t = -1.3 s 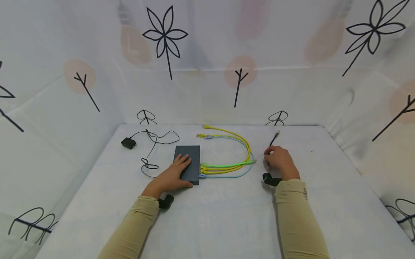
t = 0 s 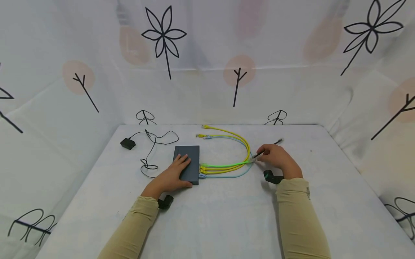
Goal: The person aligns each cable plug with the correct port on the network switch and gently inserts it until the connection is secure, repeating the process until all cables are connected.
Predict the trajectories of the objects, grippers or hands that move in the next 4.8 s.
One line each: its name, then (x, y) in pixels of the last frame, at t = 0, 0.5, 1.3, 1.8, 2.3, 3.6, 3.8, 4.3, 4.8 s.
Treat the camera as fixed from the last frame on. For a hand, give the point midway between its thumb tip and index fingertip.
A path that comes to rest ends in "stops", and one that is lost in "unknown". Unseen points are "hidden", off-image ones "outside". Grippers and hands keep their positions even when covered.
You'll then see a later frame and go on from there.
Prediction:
short black ethernet cable: (265, 150) (263, 151) (254, 152) (252, 153) (247, 153) (239, 157) (238, 156) (235, 157) (235, 154)
right hand: (264, 157) (258, 155) (246, 155) (242, 156) (238, 159) (225, 161) (224, 160) (222, 160) (222, 158)

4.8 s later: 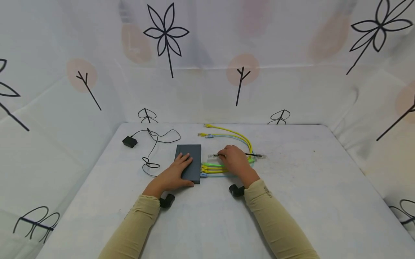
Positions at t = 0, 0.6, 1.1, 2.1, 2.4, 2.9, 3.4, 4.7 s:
short black ethernet cable: (237, 154) (231, 156) (231, 159) stops
right hand: (224, 158) (217, 160) (217, 163) stops

